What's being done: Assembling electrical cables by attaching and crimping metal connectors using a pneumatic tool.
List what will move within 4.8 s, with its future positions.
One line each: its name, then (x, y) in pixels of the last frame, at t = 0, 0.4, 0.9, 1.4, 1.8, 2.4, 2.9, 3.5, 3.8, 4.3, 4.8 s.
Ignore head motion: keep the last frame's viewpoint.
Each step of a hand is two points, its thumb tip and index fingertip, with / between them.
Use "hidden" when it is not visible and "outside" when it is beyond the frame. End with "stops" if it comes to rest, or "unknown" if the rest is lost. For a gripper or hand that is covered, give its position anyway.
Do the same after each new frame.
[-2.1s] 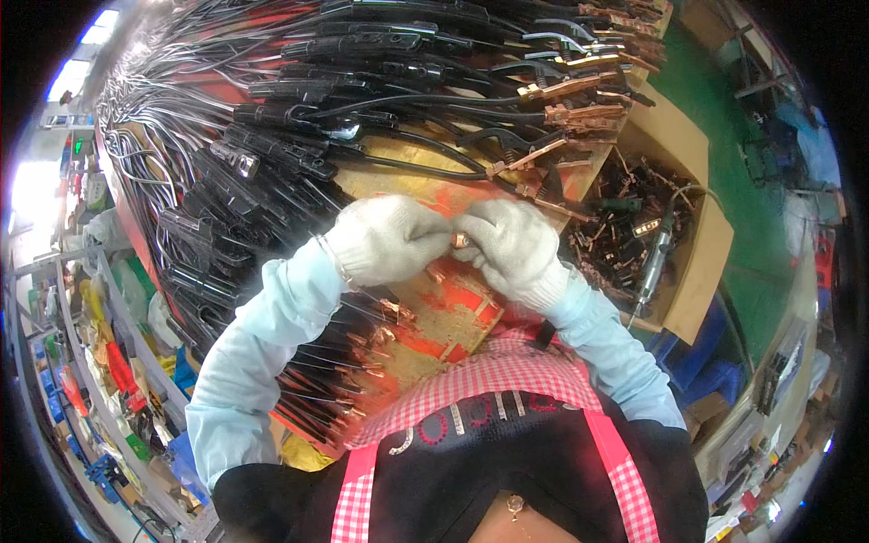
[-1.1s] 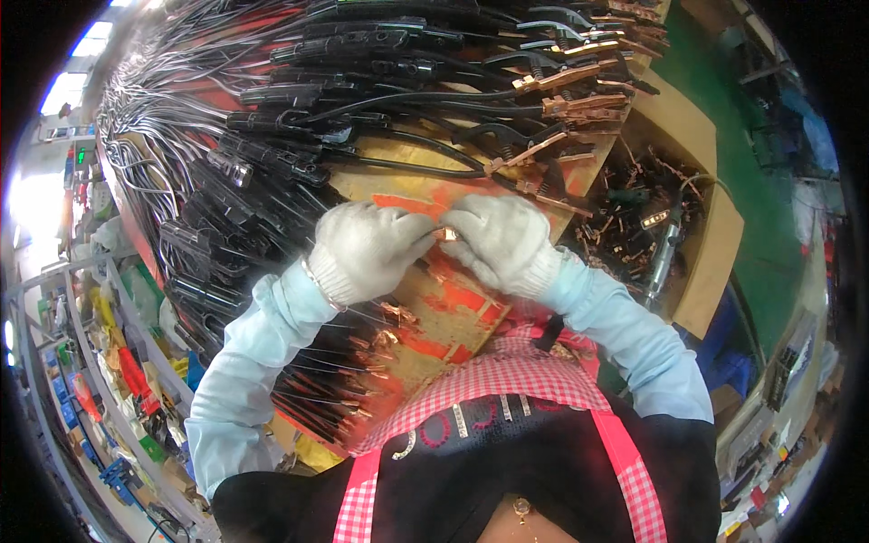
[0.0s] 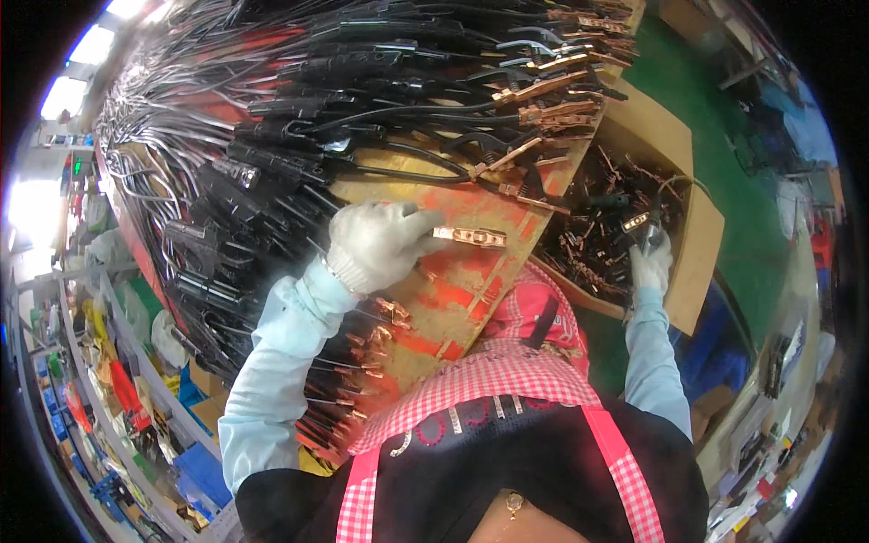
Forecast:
silver pneumatic screwdriver: (650, 233) (661, 216) (576, 119) (559, 154) (573, 171) (570, 167) (549, 179) (573, 195) (617, 154) (639, 249) (638, 247)
copper electrode clamp: (472, 236) (474, 227) (477, 214) (464, 214) (463, 215) (463, 216) (461, 216) (460, 218) (480, 219) (531, 196) (531, 196)
black cable with handle sleeve: (429, 233) (429, 224) (440, 214) (442, 218) (443, 219) (444, 219) (443, 220) (442, 219) (433, 216) hidden hidden
left hand: (432, 246)/(435, 218) (439, 235)/(437, 211) (444, 232)/(437, 215) (446, 234)/(437, 216) (446, 234)/(438, 216) (450, 236)/(443, 216) (447, 233)/(439, 219) (445, 229)/(442, 214) (443, 224)/(439, 208) (430, 130)/(421, 96) (451, 131)/(440, 107)
right hand: (635, 247)/(667, 234) (687, 179)/(673, 175) (512, 135)/(518, 100) (508, 168)/(530, 106) (516, 178)/(547, 112) (522, 178)/(541, 114) (484, 197)/(507, 137) (483, 204)/(498, 148) (592, 151)/(574, 141) (605, 274)/(638, 262) (609, 269)/(638, 253)

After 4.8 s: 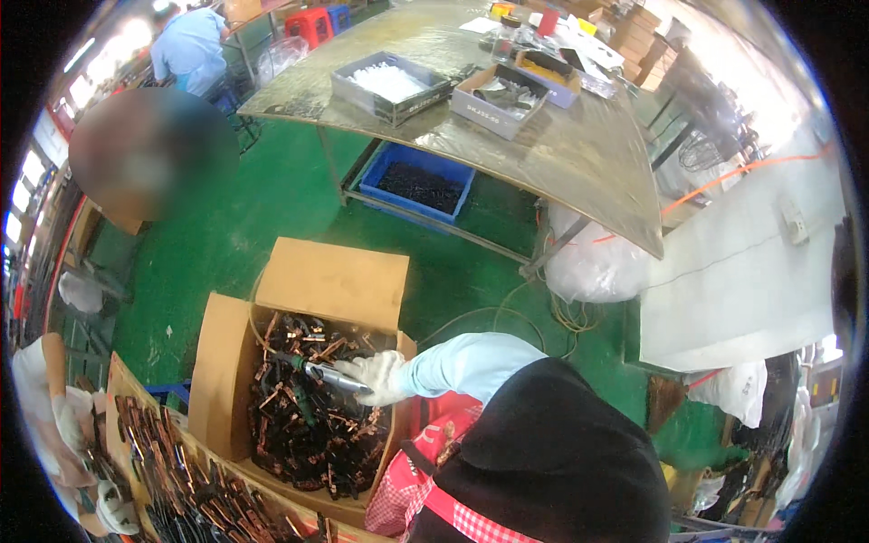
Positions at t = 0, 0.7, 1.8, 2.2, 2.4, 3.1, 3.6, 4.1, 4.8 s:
silver pneumatic screwdriver: (330, 376) (340, 351) (319, 432) (319, 432) (319, 432) (319, 432) (319, 432) (319, 432) (319, 353)
right hand: (361, 396)/(337, 361) (329, 346)/(323, 320) (371, 539)/outside outside outside outside outside outside (350, 364)/(336, 334)

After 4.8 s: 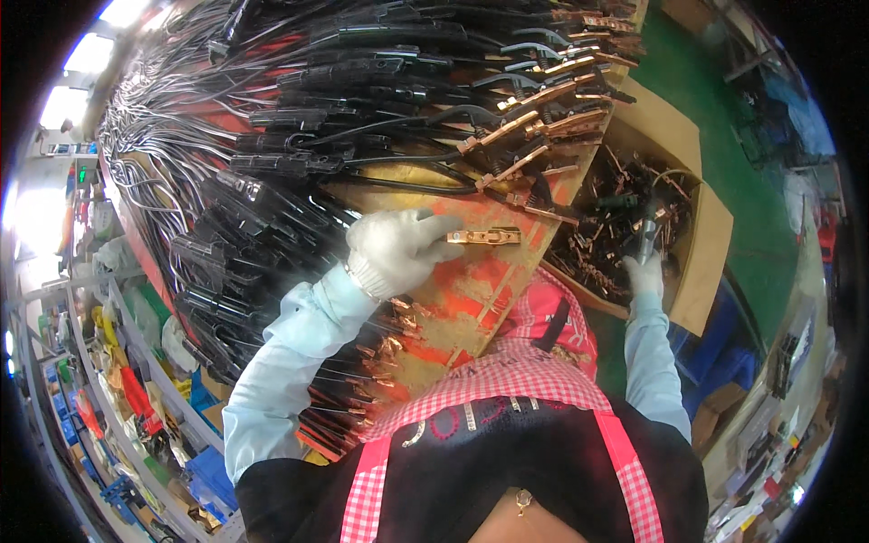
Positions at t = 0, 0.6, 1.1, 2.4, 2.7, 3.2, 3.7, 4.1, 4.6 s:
silver pneumatic screwdriver: (649, 233) (664, 163) (591, 172) (597, 207) (633, 133) (678, 254) (665, 237) stops
copper electrode clamp: (485, 236) (478, 232) (466, 236) hidden (457, 227) (514, 197) (530, 202) (534, 210) (521, 213)
black cable with handle sleeve: (440, 238) (440, 235) (444, 239) hidden hidden (439, 192) (463, 190) (420, 170) (422, 211)
left hand: (454, 252)/(450, 228) (450, 248)/(442, 229) (455, 251)/(443, 240) (430, 247)/(420, 247) (431, 237)/(431, 227) (464, 205)/(461, 184) (465, 206)/(473, 181) (478, 217)/(477, 188) (356, 230)/(360, 222)
right hand: (626, 258)/(649, 248) (611, 161)/(600, 111) (519, 212)/(526, 164) (455, 240)/(469, 190) (511, 162)/(510, 136) (645, 257)/(658, 259) (613, 207)/(627, 191) (610, 172)/(632, 165) (625, 168)/(638, 158)

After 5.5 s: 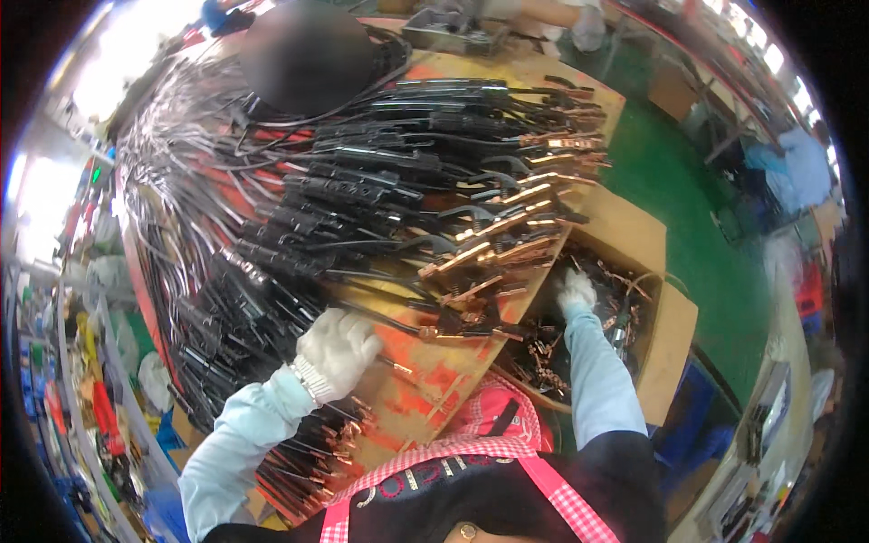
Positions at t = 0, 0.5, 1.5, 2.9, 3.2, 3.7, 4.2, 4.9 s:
copper electrode clamp: hidden (597, 271) (435, 362) (412, 374) (409, 376) (409, 377) (442, 396) (391, 425)
black cable with handle sleeve: (383, 360) (386, 358) (406, 357) (397, 372) (391, 371) (392, 374) (387, 363) (380, 364)
left hand: (367, 356)/(365, 349) (382, 362)/(382, 357) (400, 364)/(404, 356) (393, 376)/(387, 379) (382, 381)/(381, 372) (379, 384)/(380, 375) (376, 371)/(380, 360) (373, 370)/(382, 362)
right hand: (555, 283)/(568, 277) (594, 271)/(593, 267) (430, 378)/(435, 352) (408, 387)/(410, 367) (407, 386)/(410, 367) (406, 386)/(408, 368) (449, 395)/(446, 367) (391, 377)/(386, 381)

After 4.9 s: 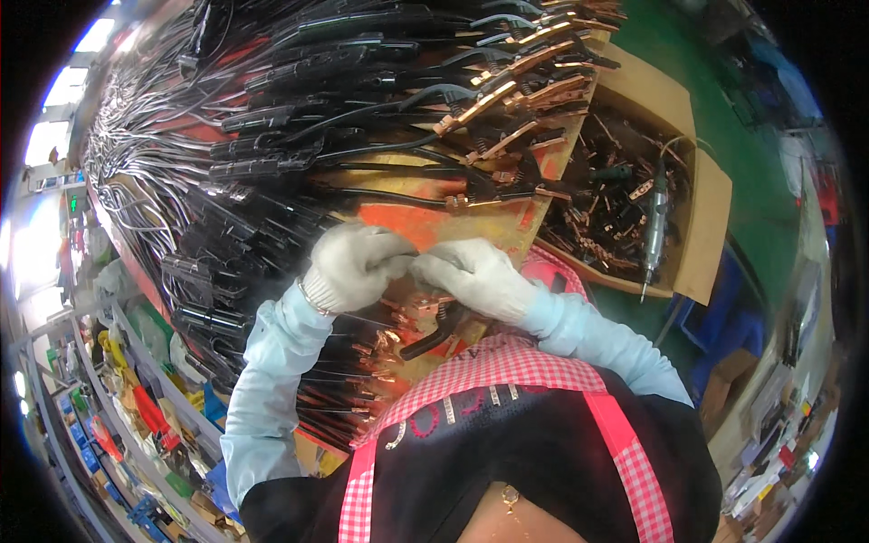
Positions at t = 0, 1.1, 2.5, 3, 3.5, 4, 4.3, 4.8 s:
copper electrode clamp: (434, 326) (496, 277) (467, 264) (468, 246) (461, 249) (452, 258) stops
black cable with handle sleeve: (407, 254) (437, 251) (446, 270) (440, 241) (441, 248) (438, 256) (436, 260) (427, 261)
left hand: (401, 264)/(409, 251) (431, 259)/(437, 244) (440, 279)/(432, 258) (432, 252)/(440, 236) (434, 259)/(438, 254) (434, 261)/(429, 269) (434, 266)/(422, 273) (413, 271)/(413, 257)
right hand: (424, 266)/(418, 273) (501, 263)/(499, 245) (472, 278)/(469, 242) (466, 261)/(465, 230) (458, 265)/(456, 233) (457, 271)/(452, 244) (458, 270)/(449, 249) (448, 273)/(443, 246)

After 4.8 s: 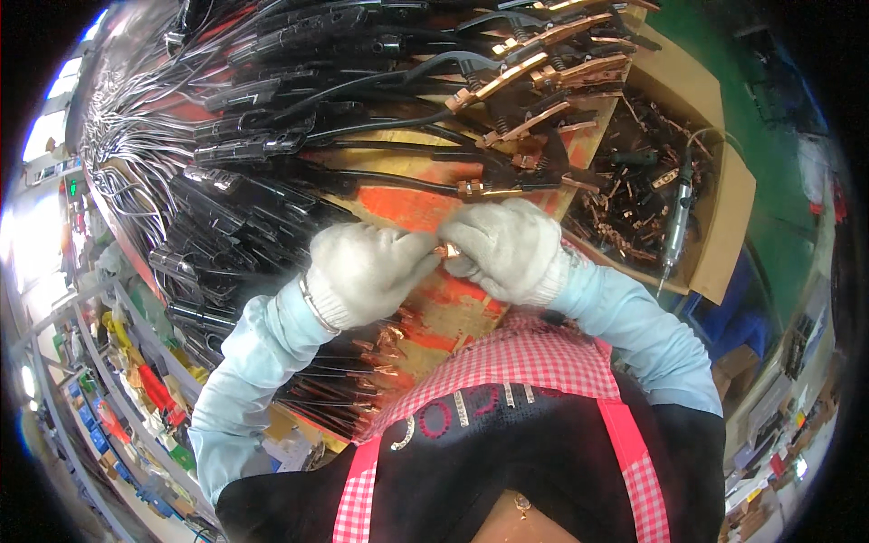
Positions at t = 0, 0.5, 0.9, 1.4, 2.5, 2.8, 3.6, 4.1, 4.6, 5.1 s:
silver pneumatic screwdriver: (678, 221) (678, 221) (678, 221) (678, 221) (737, 203) (659, 197) (569, 342) (571, 351) (607, 318) (698, 192)
copper electrode clamp: (455, 251) (455, 254) (450, 256) (456, 249) (484, 214) (474, 217) (476, 226) (478, 221) (473, 220) (494, 217)
black cable with handle sleeve: (433, 250) (438, 252) (428, 254) (432, 248) (443, 220) (448, 223) (457, 230) (459, 225) (457, 225) (441, 216)
left hand: (417, 261)/(418, 245) (421, 267)/(419, 254) (415, 270)/(413, 253) (419, 268)/(419, 246) (457, 232)/(444, 212) (463, 235)/(443, 221) (458, 242)/(453, 224) (467, 241)/(456, 223) (464, 239)/(460, 219) (457, 224)/(451, 204)
right hand: (457, 264)/(452, 235) (451, 268)/(459, 244) (459, 268)/(452, 242) (459, 269)/(461, 234) (617, 169)/(619, 120) (541, 208)/(533, 138) (499, 286)/(542, 185) (490, 291)/(558, 151) (499, 269)/(522, 199) (644, 158)/(630, 139)

